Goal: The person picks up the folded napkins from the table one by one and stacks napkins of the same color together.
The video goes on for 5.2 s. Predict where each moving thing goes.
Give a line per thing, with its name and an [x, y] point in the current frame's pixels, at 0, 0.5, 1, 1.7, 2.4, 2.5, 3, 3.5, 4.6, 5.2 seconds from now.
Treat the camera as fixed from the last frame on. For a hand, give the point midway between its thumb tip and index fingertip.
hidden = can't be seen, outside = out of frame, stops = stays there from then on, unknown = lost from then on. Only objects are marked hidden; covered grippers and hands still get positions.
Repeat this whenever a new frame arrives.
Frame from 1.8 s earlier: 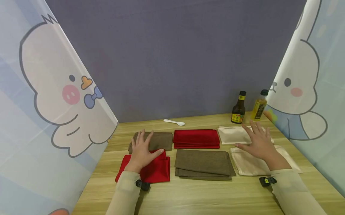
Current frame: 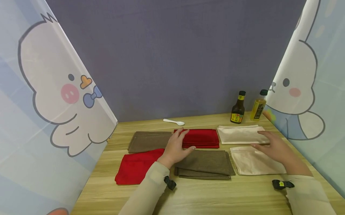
left hand: [192, 140] [201, 141] [209, 143] [216, 147] [223, 148] [225, 149] [231, 151] [236, 154] [239, 158] [240, 155]
right hand: [259, 140] [266, 141] [270, 143] [275, 148] [277, 148] [277, 148] [278, 149] [284, 150] [282, 153] [282, 150]

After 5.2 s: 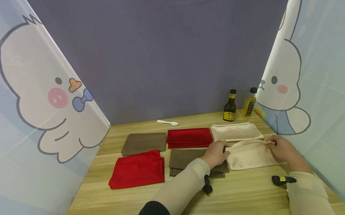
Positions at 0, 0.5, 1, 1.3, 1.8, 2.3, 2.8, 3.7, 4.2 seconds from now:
cream folded napkin: [253, 155] [252, 151] [252, 149] [250, 147] [248, 145] [246, 142] [243, 138] [236, 133] [235, 131]
left hand: [233, 152] [233, 149] [231, 147] [231, 145] [230, 143] [226, 138] [223, 135] [217, 131] [217, 131]
right hand: [273, 145] [274, 139] [275, 136] [275, 135] [274, 133] [272, 130] [269, 125] [259, 119] [256, 119]

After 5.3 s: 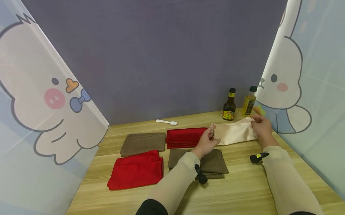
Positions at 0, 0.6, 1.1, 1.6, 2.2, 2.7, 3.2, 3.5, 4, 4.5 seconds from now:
left hand: [220, 133] [221, 136] [221, 137] [221, 137] [220, 138] [215, 137] [208, 139] [205, 142] [196, 146] [184, 151]
right hand: [256, 120] [260, 119] [259, 122] [258, 123] [258, 123] [257, 121] [245, 124] [237, 128] [227, 136] [222, 142]

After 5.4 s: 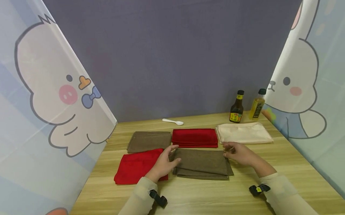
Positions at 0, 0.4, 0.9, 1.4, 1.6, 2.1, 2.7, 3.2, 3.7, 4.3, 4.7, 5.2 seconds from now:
left hand: [179, 155] [179, 155] [180, 157] [180, 160] [180, 161] [181, 161] [182, 162] [182, 162] [182, 160] [180, 158] stops
right hand: [224, 153] [224, 156] [225, 158] [225, 159] [225, 160] [226, 160] [226, 161] [226, 162] [227, 161] [227, 158] [225, 155] [223, 153]

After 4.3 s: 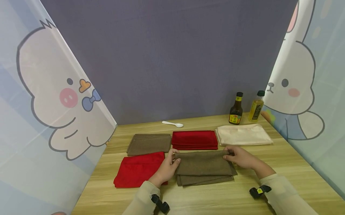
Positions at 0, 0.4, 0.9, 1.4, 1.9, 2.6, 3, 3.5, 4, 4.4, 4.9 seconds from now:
olive-brown folded napkin: [205, 167] [204, 166] [204, 164] [204, 161] [201, 157] [192, 151] [187, 149] [181, 145] [175, 141] [170, 142] [165, 141]
left hand: [180, 159] [179, 158] [180, 158] [181, 158] [177, 155] [168, 150] [164, 148] [159, 146] [151, 144] [146, 144] [141, 143]
right hand: [227, 160] [224, 156] [223, 154] [223, 151] [220, 147] [210, 142] [205, 138] [200, 133] [194, 131] [189, 133] [183, 134]

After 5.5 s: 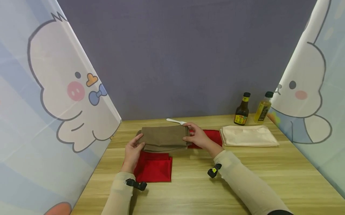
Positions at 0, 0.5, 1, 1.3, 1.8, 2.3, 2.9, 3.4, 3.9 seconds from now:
olive-brown folded napkin: [164, 139] [159, 139] [156, 139] [155, 139] [153, 139] stops
left hand: [141, 140] [136, 140] [132, 141] stops
right hand: [183, 133] [178, 135] [173, 135] [171, 135] stops

